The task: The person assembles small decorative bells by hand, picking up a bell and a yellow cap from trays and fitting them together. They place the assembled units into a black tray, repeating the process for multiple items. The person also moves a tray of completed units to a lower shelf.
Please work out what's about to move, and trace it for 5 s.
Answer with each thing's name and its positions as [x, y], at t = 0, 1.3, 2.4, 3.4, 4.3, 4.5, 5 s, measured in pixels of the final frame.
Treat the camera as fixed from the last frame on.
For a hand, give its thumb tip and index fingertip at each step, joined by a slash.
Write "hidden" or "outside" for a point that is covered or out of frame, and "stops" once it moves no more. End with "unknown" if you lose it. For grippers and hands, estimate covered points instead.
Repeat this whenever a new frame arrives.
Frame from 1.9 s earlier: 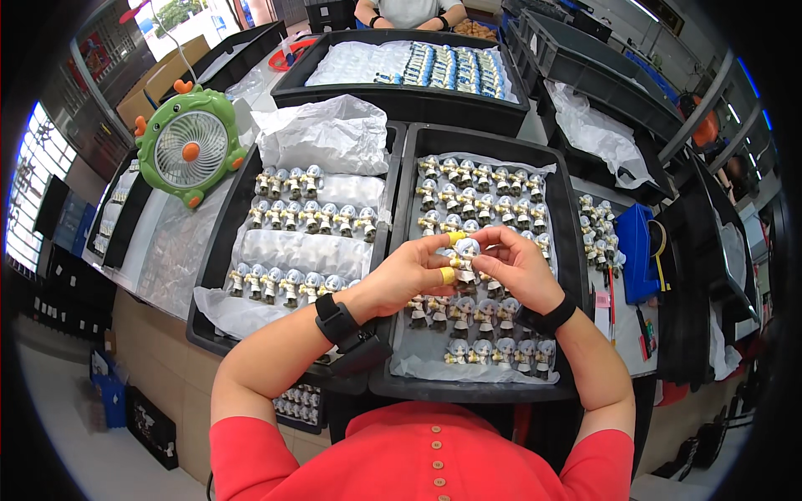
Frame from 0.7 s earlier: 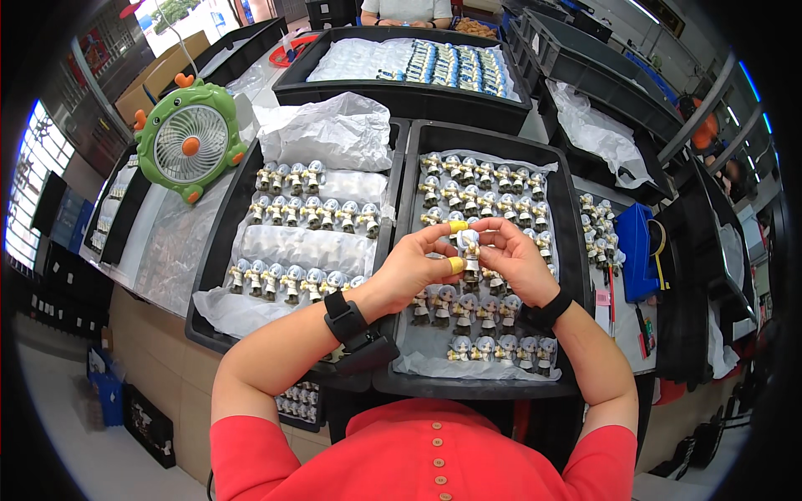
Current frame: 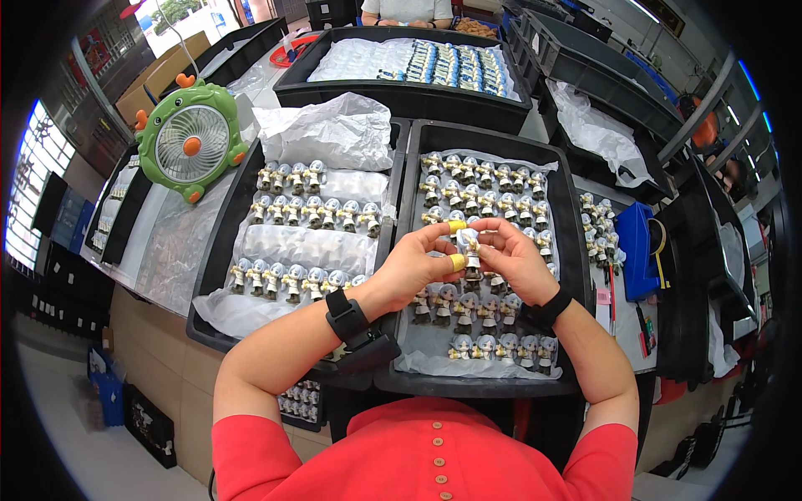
left hand: [463, 260]/[464, 230] [463, 258]/[466, 227] [453, 238]/[472, 227] [457, 233]/[481, 230] [450, 226]/[474, 222] [450, 226]/[473, 220] [471, 266]/[478, 223]
right hand: [480, 247]/[471, 227] [481, 245]/[470, 224] [472, 271]/[480, 222] [481, 257]/[485, 215] [490, 246]/[481, 219] [494, 243]/[485, 215] [478, 262]/[483, 221]

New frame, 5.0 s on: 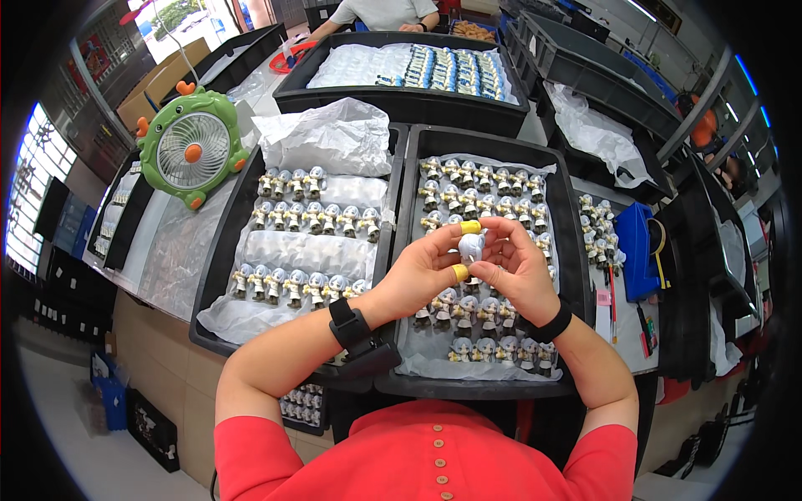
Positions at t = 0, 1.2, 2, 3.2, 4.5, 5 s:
white-haired figurine with gold trim: [470, 250] [466, 245] [464, 242] [463, 234] [466, 240] [494, 255]
left hand: [470, 270]/[477, 227] [462, 253]/[457, 228] [459, 239]/[448, 234] [466, 247]/[445, 221] [465, 244]/[458, 223] [476, 257]/[476, 238]
right hand: [477, 266]/[481, 225] [487, 249]/[478, 234] [471, 270]/[490, 253] [474, 271]/[491, 252] [485, 270]/[493, 246] [493, 263]/[488, 229]

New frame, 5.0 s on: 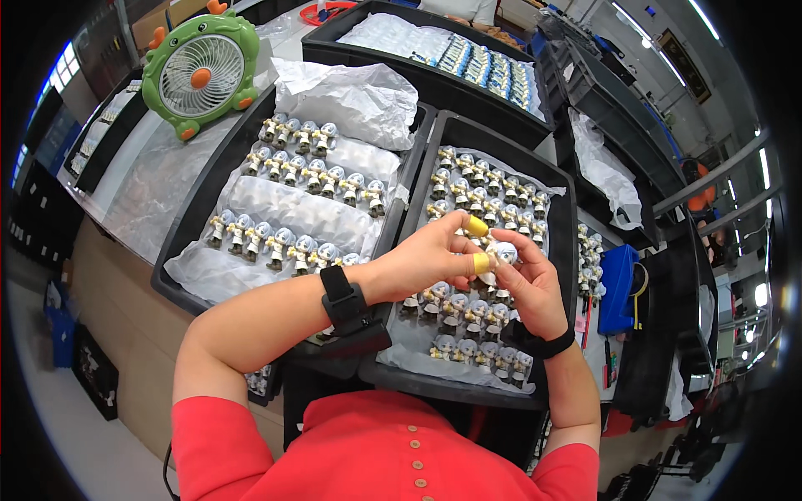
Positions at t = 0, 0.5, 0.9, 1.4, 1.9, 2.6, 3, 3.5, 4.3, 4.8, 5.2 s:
white-haired figurine with gold trim: [501, 259] [506, 248] [505, 245] [506, 247] [488, 256] [341, 142] [338, 141] [338, 141] [350, 143] stops
white-haired figurine with gold trim: [444, 347] [444, 347] [444, 347] [444, 347] [444, 347] [444, 347] [444, 347] [444, 347] [444, 347] [450, 349] [478, 292]
left hand: [488, 257]/[485, 238] [475, 253]/[485, 248] [477, 246]/[481, 227] [473, 247]/[480, 216] [475, 272]/[495, 222] [335, 139]/[328, 126] [332, 135]/[327, 125] [329, 137]/[330, 134] [453, 182]/[454, 165] [471, 274]/[476, 263] [476, 261]/[487, 257]
right hand: [500, 267]/[498, 232] [511, 256]/[517, 224] [509, 258]/[522, 225] [506, 263]/[522, 233] [491, 271]/[494, 234] [514, 246]/[520, 214] [519, 244]/[522, 213] [517, 241]/[514, 219] [460, 340]/[451, 324] [461, 349]/[450, 329] [490, 298]/[487, 276]

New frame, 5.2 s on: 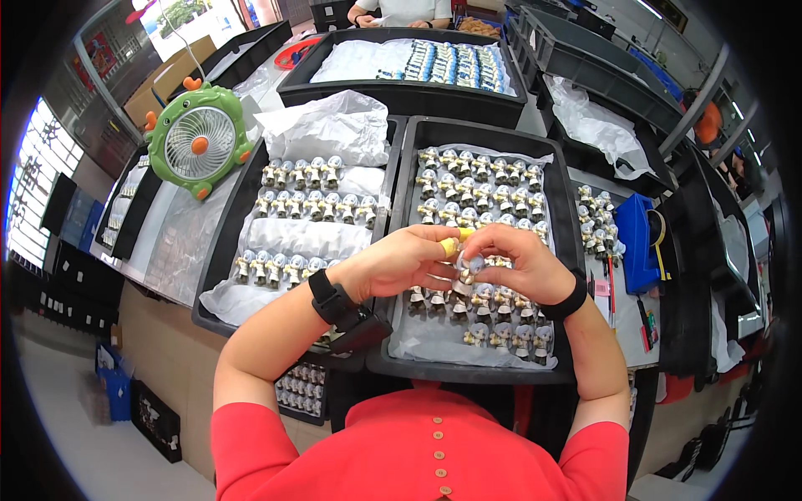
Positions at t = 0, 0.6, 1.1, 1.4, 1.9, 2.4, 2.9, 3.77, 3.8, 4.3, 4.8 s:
white-haired figurine with gold trim: [466, 276] [462, 257] [464, 244] [462, 243] [464, 248] [462, 247] [460, 243] [468, 248] [470, 248] [462, 244] [462, 242]
left hand: [458, 247]/[474, 241] [455, 255]/[467, 232] [464, 264]/[467, 217] [460, 265]/[466, 222] [449, 249]/[466, 222] [449, 243]/[466, 222] [443, 238]/[465, 220] [466, 258]/[476, 240] [467, 260]/[478, 241] [448, 230]/[475, 223] [448, 229]/[475, 222]
right hand: [481, 279]/[471, 258] [475, 257]/[465, 236] [477, 254]/[472, 221] [475, 256]/[471, 220] [478, 252]/[474, 226] [479, 247]/[472, 225] [476, 259]/[470, 219] [463, 275]/[470, 226] [463, 275]/[471, 227] [476, 254]/[476, 219] [480, 244]/[474, 220]

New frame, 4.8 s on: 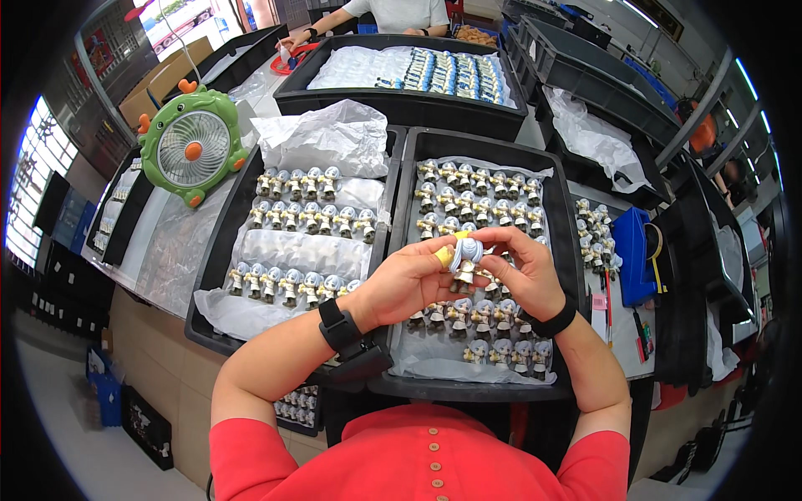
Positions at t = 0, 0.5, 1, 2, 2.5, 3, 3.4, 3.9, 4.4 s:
white-haired figurine with gold trim: [466, 261] [467, 260] [360, 167] [348, 181] stops
white-haired figurine with gold trim: [477, 351] [477, 351] [477, 351] [477, 351] [474, 350] [481, 290] [480, 275] [475, 261] [470, 261]
left hand: [452, 247]/[478, 239] [456, 251]/[474, 236] [369, 182]/[365, 156] [341, 180]/[345, 163] [487, 235]/[495, 225] [472, 257]/[484, 267] [469, 267]/[480, 247] [469, 274]/[474, 237] [466, 260]/[469, 236]
right hand: [483, 261]/[478, 237] [485, 258]/[481, 236] [495, 250]/[490, 227] [487, 261]/[480, 249] [486, 351]/[468, 336] [494, 291]/[481, 269] [492, 273]/[481, 245] [482, 270]/[476, 240] [480, 261]/[470, 233]

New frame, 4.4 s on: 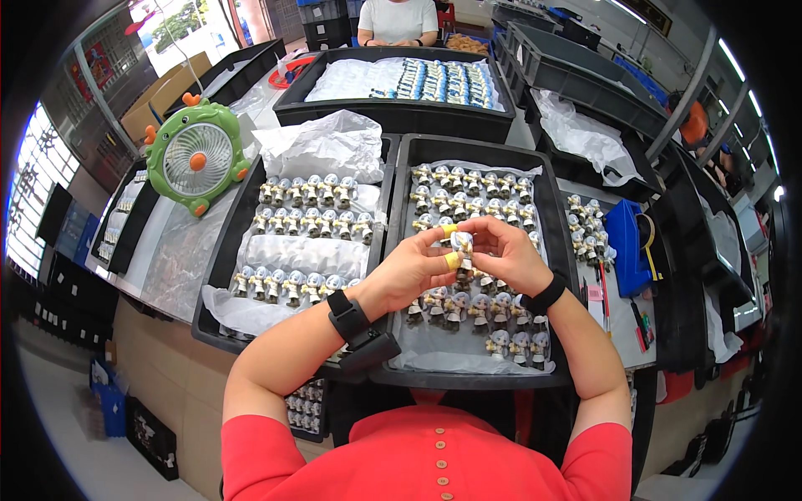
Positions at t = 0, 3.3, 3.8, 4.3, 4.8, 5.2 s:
white-haired figurine with gold trim: [462, 254] [436, 220] [422, 215] stops
white-haired figurine with gold trim: hidden hidden [606, 448] [593, 446] [614, 442] [621, 433]
left hand: [458, 254]/[462, 233] [433, 218]/[433, 200] [404, 214]/[414, 198] [398, 209]/[408, 196] [400, 214]/[409, 199] [401, 215]/[410, 199]

